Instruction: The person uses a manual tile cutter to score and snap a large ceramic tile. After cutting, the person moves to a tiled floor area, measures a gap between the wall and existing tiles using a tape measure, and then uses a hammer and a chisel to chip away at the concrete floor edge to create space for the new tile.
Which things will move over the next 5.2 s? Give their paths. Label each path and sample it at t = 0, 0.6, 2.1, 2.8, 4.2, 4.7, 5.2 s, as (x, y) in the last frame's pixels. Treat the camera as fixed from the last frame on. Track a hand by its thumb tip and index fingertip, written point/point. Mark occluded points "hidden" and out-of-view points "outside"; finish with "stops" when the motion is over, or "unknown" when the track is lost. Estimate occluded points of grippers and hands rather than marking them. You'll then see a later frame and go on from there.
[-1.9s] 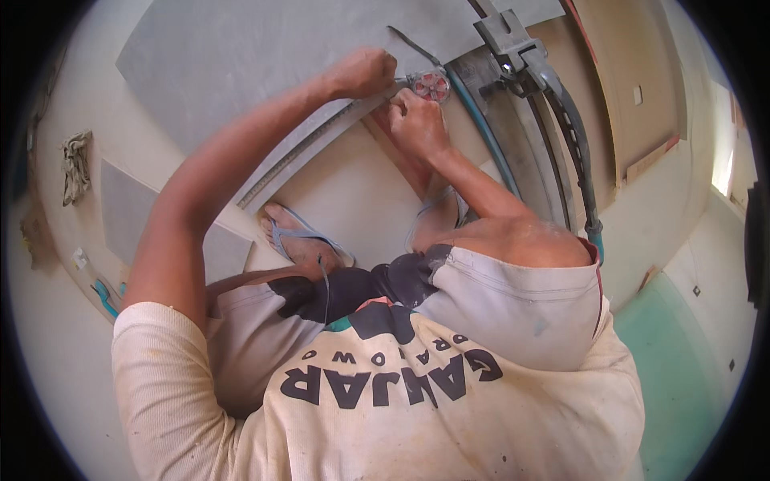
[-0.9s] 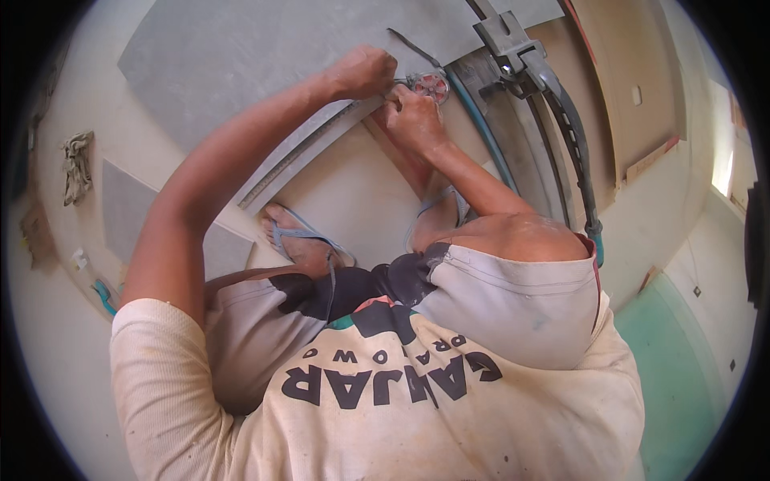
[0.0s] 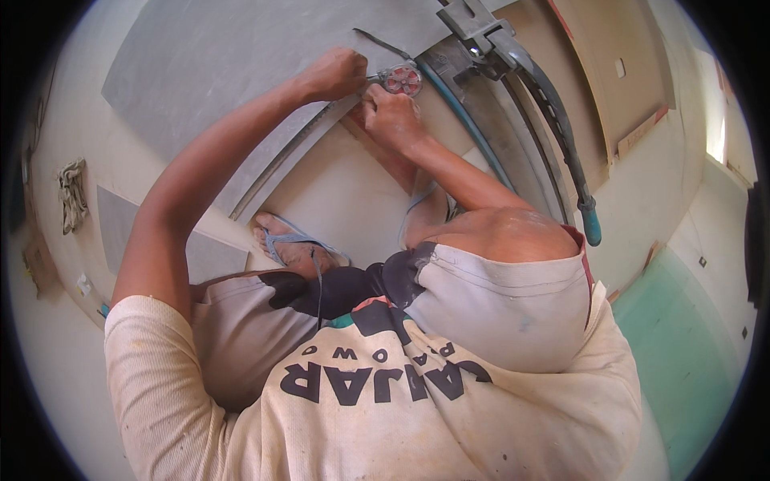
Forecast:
red and grey tape measure: (402, 81) (404, 82) (399, 78) (402, 75) (398, 140) (391, 146) (391, 146)
large grey ceramic tile: (253, 58) (253, 58) (253, 58) (253, 58) (253, 58) (264, 13) (243, 5)
left hand: (362, 76)/(354, 75) (364, 78)/(356, 75) (360, 73)/(352, 73) (365, 74)/(358, 74) (327, 99)/(308, 98) (166, 126)/(147, 146) (166, 125)/(158, 146)
right hand: (368, 102)/(369, 99) (370, 105)/(371, 102) (368, 98)/(368, 94) (379, 96)/(382, 85) (398, 153)/(411, 125) (404, 79)/(416, 58) (491, 3)/(494, 12)

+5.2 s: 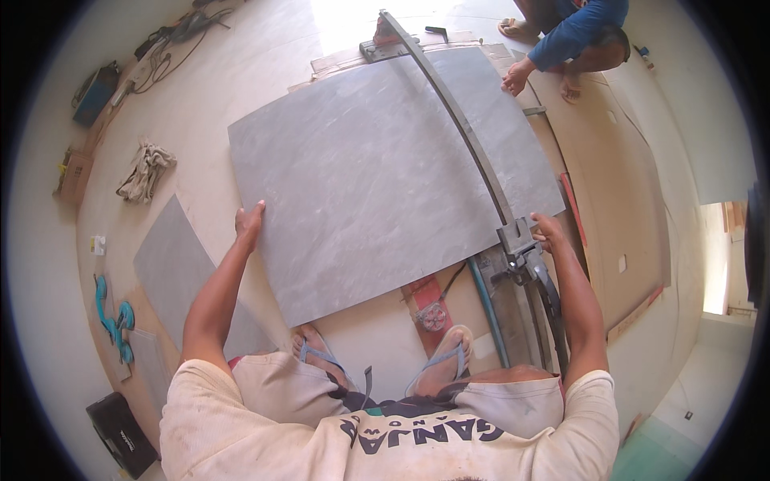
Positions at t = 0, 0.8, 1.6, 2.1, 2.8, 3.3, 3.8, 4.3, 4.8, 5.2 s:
large grey ceramic tile: (391, 174) (428, 158) (444, 151) (441, 150) (440, 151) (432, 155) (432, 156) (440, 182) (431, 201) (427, 208)
left hand: (262, 203)/(242, 212) (307, 196)/(282, 202) (331, 182)/(317, 187) (331, 185)/(320, 191) (329, 176)/(319, 183) (328, 178)/(320, 183) (324, 175)/(315, 180) stops
right hand: (532, 214)/(532, 221) (559, 206)/(558, 207) (567, 196)/(566, 197) (568, 195)/(567, 195) (569, 196)/(567, 195) (568, 197)/(565, 197) (567, 196)/(564, 196) (556, 197)/(554, 196) stops

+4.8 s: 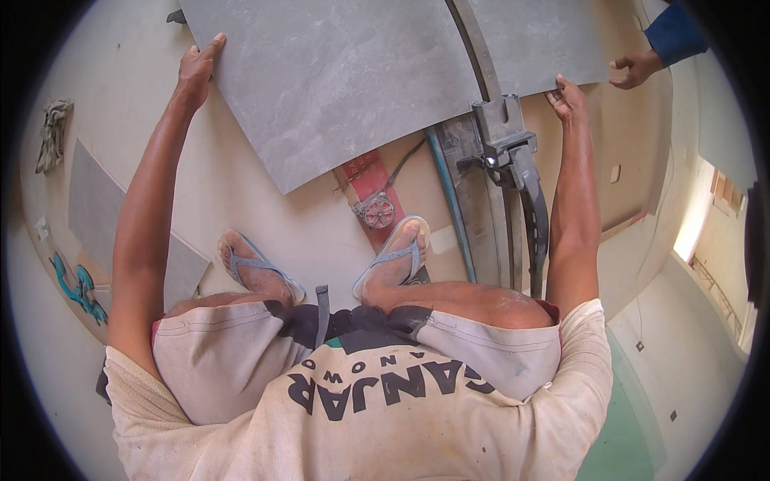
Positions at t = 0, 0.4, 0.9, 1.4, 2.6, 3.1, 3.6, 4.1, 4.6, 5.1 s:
large grey ceramic tile: (379, 54) (374, 63) (376, 59) (374, 23) (361, 19) (465, 102) stops
tile cutter sliding lever with teal grip: (534, 204) (534, 204) (534, 204) (534, 204) (551, 199) (542, 175) (539, 145) (542, 135) (532, 107) (541, 111)
left hand: (225, 36)/(220, 45) (221, 36)/(216, 46) (223, 34)/(219, 46) (225, 35)/(219, 43) (232, 29)/(221, 39) (200, 42)/(185, 61) (376, 52)/(359, 25) (421, 59)/(400, 32) (430, 51)/(408, 34) (433, 56)/(419, 44)
right hand: (556, 75)/(554, 73) (556, 74)/(554, 73) (557, 71)/(553, 70) (552, 74)/(550, 78) (551, 235)/(558, 231) (542, 218)/(544, 200) (544, 134)/(533, 121) (543, 125)/(529, 118) (556, 133)/(537, 108) (569, 233)/(555, 192)

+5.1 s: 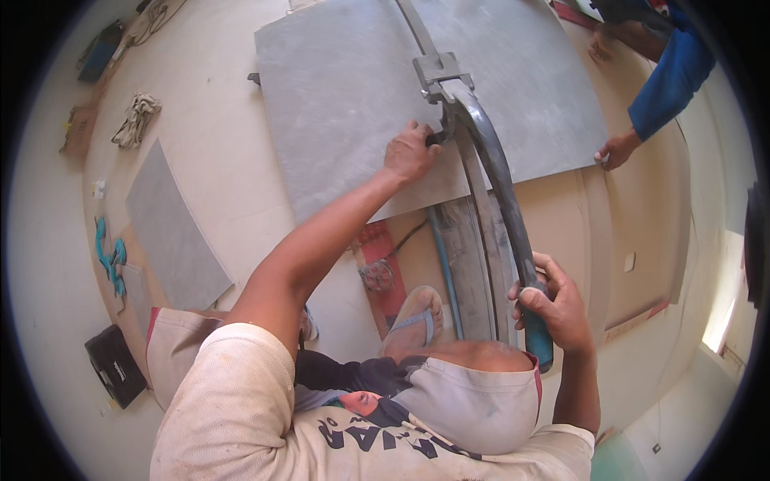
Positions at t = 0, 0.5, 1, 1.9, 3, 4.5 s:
tile cutter sliding lever with teal grip: (502, 180) (516, 219) (520, 258) (514, 266) outside (519, 196)
left hand: (438, 146)/(430, 136) (452, 178)/(446, 172) (465, 231)/(458, 223) (457, 227)/(449, 219) (379, 40)/(368, 36) (347, 74)/(341, 74)
right hand: (525, 288)/(523, 258) (530, 342)/(538, 313) (522, 377)/(525, 370) (523, 362)/(507, 371) (420, 4)/(431, 29) (548, 345)/(544, 346)

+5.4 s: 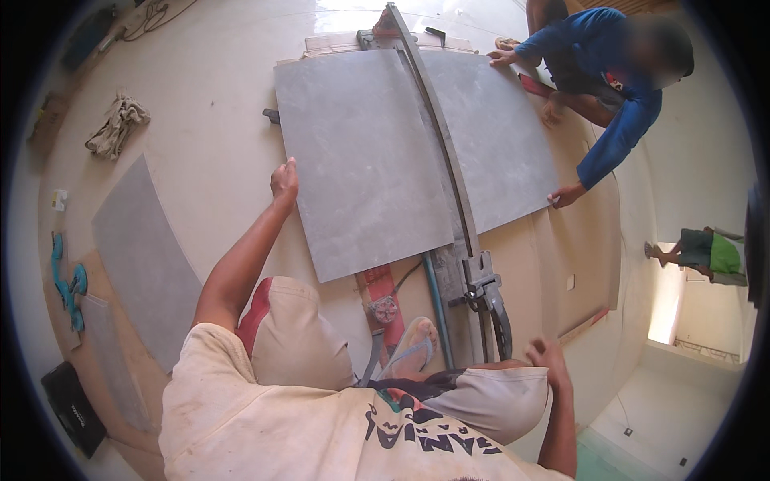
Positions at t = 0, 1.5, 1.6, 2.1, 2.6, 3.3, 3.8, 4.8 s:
large grey ceramic tile: (367, 162) (322, 184) (294, 187) (188, 235) (169, 263) (158, 272) (153, 269) (149, 268)
left hand: (292, 158)/(294, 177) (249, 171)/(258, 186) (218, 187)/(231, 201) (140, 275)/(151, 288) (131, 307)/(139, 314) (127, 304)/(129, 316) (125, 302)/(124, 311) (291, 274)/(287, 263)
right hand: (527, 350)/(532, 345) (418, 194)/(417, 203) (394, 195)/(394, 205) (260, 213)/(268, 218) (221, 248)/(229, 249) (208, 282)/(215, 277) (203, 293)/(210, 282) (394, 291)/(387, 274)

